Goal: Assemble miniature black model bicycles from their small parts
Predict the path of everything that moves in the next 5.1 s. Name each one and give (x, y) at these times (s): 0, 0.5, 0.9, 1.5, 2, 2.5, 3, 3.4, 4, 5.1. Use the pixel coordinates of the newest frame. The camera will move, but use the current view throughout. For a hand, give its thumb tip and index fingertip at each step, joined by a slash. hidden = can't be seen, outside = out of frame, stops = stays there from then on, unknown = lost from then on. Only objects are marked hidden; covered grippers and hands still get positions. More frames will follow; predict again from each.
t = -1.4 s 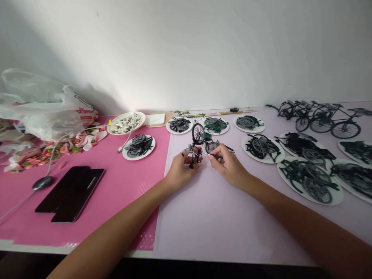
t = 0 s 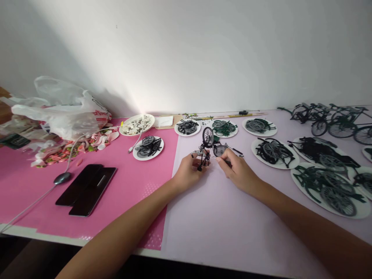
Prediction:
small black screwdriver: (225, 161) (227, 161) (228, 160) (229, 160) (229, 159) (248, 138) (237, 146) (246, 139) (236, 146) (231, 155)
left hand: (209, 168)/(208, 154) (208, 166)/(209, 154) (207, 165)/(208, 154) (208, 167)/(210, 158) (207, 162)/(209, 161) (207, 160)/(207, 159) (207, 159)/(207, 159) (207, 160)/(206, 159) (206, 159)/(207, 159) (210, 161)/(210, 161)
right hand: (218, 159)/(224, 164) (217, 158)/(224, 164) (218, 157)/(222, 162) (217, 157)/(222, 162) (218, 156)/(222, 162) (250, 139)/(242, 152) (231, 152)/(239, 153) (244, 149)/(245, 148) (233, 154)/(239, 153) (219, 157)/(232, 164)

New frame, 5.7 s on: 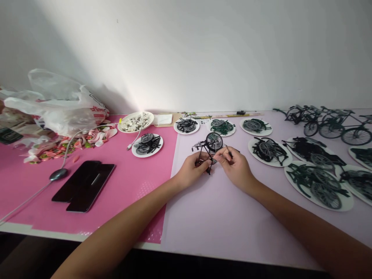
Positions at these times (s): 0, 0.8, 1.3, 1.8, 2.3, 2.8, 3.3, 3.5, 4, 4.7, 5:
small black screwdriver: (229, 151) (229, 152) (228, 152) (230, 153) (229, 155) (228, 156) (225, 155) (224, 155) (221, 158) stops
left hand: (215, 160)/(211, 162) (216, 160)/(210, 162) (214, 159)/(211, 159) (210, 154)/(212, 160) (213, 156)/(212, 167) (213, 157)/(214, 160) (209, 153)/(206, 160) (210, 154)/(208, 159) (212, 155)/(211, 156) stops
right hand: (216, 155)/(228, 162) (216, 153)/(231, 161) (215, 155)/(231, 162) (215, 155)/(230, 162) (215, 156)/(227, 163) (214, 157)/(229, 163) (212, 159)/(217, 162) (211, 161)/(217, 163) (212, 163)/(221, 165) (211, 164)/(219, 164) (210, 165)/(215, 164)

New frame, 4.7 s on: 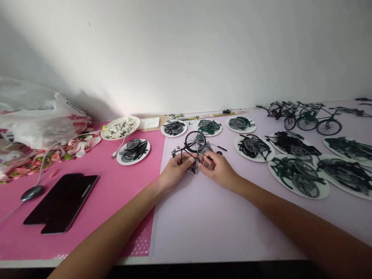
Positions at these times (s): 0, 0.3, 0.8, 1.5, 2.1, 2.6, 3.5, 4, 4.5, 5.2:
partly assembled black model bicycle: (189, 150) (189, 150) (181, 145) (184, 148) (184, 149) (184, 149) (185, 149) stops
small black screwdriver: (208, 158) (207, 158) (227, 137) (225, 140) hidden hidden hidden hidden (217, 149) (217, 149)
black miniature chain guard: hidden hidden (218, 158) (218, 158) (218, 158) (218, 158) (218, 158) (201, 166) (195, 164) (193, 164)
left hand: (196, 158)/(196, 158) (196, 159)/(197, 158) (189, 152)/(188, 151) (191, 155)/(192, 154) (190, 154)/(191, 155) (190, 155)/(190, 158) (191, 155)/(192, 156) (193, 155)/(194, 155) (193, 158)/(196, 156) (193, 161)/(193, 155)
right hand: (198, 166)/(206, 165) (198, 167)/(203, 166) (222, 138)/(219, 139) (222, 145)/(218, 149) (213, 164)/(213, 143) (214, 164)/(211, 144) (215, 166)/(209, 145) (204, 176)/(200, 142) (198, 176)/(196, 151) (195, 174)/(192, 156)

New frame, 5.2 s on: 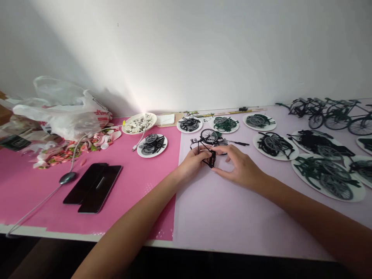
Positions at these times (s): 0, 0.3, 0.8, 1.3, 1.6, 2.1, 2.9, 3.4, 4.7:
loose miniature spoked wheel: (221, 145) (221, 145) (221, 145) (221, 145) (221, 145) (221, 145) (221, 145) (230, 142) (233, 141)
left hand: (214, 155)/(212, 150) (216, 163)/(213, 151) (218, 164)/(214, 150) (220, 167)/(216, 153) (221, 165)/(218, 154) (222, 164)/(218, 156) (221, 163)/(218, 155) stops
right hand: (215, 168)/(212, 150) (215, 167)/(211, 151) (219, 157)/(216, 153) (218, 155)/(219, 157) (219, 153)/(219, 156) (221, 152)/(221, 156) (222, 157)/(219, 146) (233, 142)/(225, 139) (230, 151)/(228, 154)

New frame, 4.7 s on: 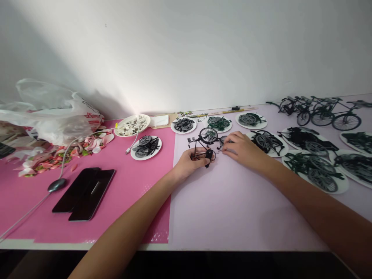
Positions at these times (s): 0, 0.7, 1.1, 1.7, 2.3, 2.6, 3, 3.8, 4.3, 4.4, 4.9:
right hand: (223, 151)/(222, 153) (223, 152)/(221, 154) (222, 150)/(221, 153) (213, 157)/(213, 161) (213, 158)/(214, 156) (212, 158)/(214, 151) stops

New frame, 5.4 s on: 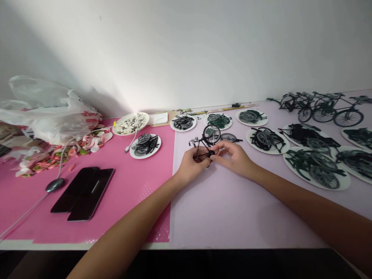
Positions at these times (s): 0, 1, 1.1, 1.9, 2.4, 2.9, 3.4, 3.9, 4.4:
right hand: (211, 157)/(212, 151) (210, 157)/(214, 152) (210, 156)/(214, 152) (211, 156)/(213, 152) (235, 134)/(236, 138) (236, 139)/(236, 142) (238, 139)/(234, 138) (238, 138)/(236, 140) (238, 139)/(237, 137)

